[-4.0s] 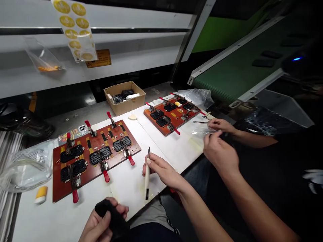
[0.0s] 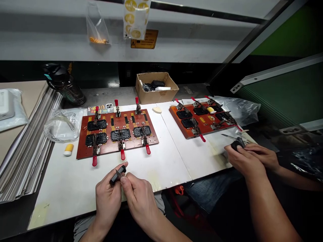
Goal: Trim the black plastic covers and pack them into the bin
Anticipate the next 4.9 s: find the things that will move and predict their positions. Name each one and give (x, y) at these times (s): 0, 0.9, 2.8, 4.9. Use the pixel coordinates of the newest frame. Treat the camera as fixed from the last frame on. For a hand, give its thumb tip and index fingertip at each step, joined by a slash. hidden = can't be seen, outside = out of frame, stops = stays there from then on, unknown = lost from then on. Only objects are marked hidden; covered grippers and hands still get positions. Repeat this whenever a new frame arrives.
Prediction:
silver utility knife: (123, 179) (135, 168) (142, 175) (142, 175)
black plastic cover: (118, 175) (109, 180) (108, 182) hidden
left hand: (122, 174)/(123, 164) (114, 177)/(111, 168) (111, 173)/(107, 166) unknown
right hand: (122, 178)/(127, 191) (133, 168)/(135, 170) (192, 145)/(186, 141) unknown

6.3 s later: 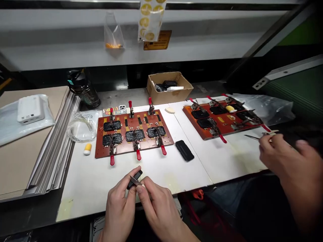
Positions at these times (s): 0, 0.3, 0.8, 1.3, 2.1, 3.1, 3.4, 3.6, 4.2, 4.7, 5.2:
silver utility knife: (140, 185) (144, 180) (150, 170) (149, 165) (151, 174) (135, 182) (136, 188) (140, 188) (140, 191) (137, 192) (134, 193)
left hand: (134, 184)/(137, 168) (136, 179)/(137, 167) (135, 178)/(136, 167) (133, 176)/(132, 167) (144, 183)/(149, 179) (136, 179)/(138, 163) (138, 179)/(140, 164) (140, 180)/(141, 165) (138, 183)/(141, 166) (136, 184)/(140, 167) (134, 183)/(138, 166)
right hand: (140, 187)/(143, 199) (143, 181)/(147, 194) (150, 170)/(154, 184) (141, 160)/(141, 167) (141, 175)/(138, 171) (134, 182)/(138, 193) (135, 183)/(141, 196) (137, 186)/(141, 197) (136, 186)/(139, 198) (134, 188)/(140, 200) (132, 188)/(138, 200)

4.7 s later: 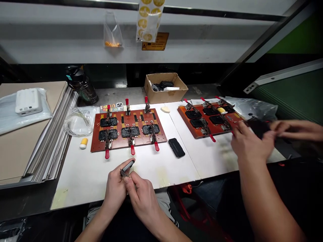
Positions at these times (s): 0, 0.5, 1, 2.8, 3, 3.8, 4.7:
silver utility knife: (127, 176) (125, 177) (131, 170) (129, 168) (136, 170) stops
black plastic cover: (128, 167) (126, 167) (122, 168) hidden (90, 172) stops
black plastic cover: (177, 147) (177, 147) (177, 147) (177, 147) (176, 146) (149, 145) (150, 117)
left hand: (129, 175)/(133, 160) (126, 174)/(131, 159) (124, 171)/(129, 159) unknown
right hand: (126, 177)/(131, 188) (125, 177)/(130, 188) (130, 169)/(134, 181) (141, 169)/(138, 168) (176, 149)/(181, 142) (167, 126)/(163, 117) (155, 111)/(160, 115)

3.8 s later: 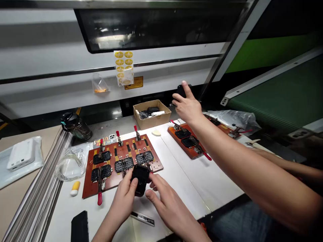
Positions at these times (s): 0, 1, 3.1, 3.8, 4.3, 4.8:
silver utility knife: (141, 218) (141, 218) (141, 218) (141, 218) (141, 218) (135, 213)
black plastic cover: (140, 180) (142, 144) (139, 144) stops
black plastic cover: (102, 157) (102, 157) (103, 157) (94, 192) (99, 220) outside
left hand: (138, 177)/(139, 166) (139, 147)/(139, 143) (103, 157)/(101, 151) (93, 199)/(89, 182) unknown
right hand: (147, 161)/(144, 150) (144, 137)/(151, 140) (94, 138)/(97, 137) (96, 187)/(102, 197) (143, 123)/(140, 120) (130, 217)/(129, 219)

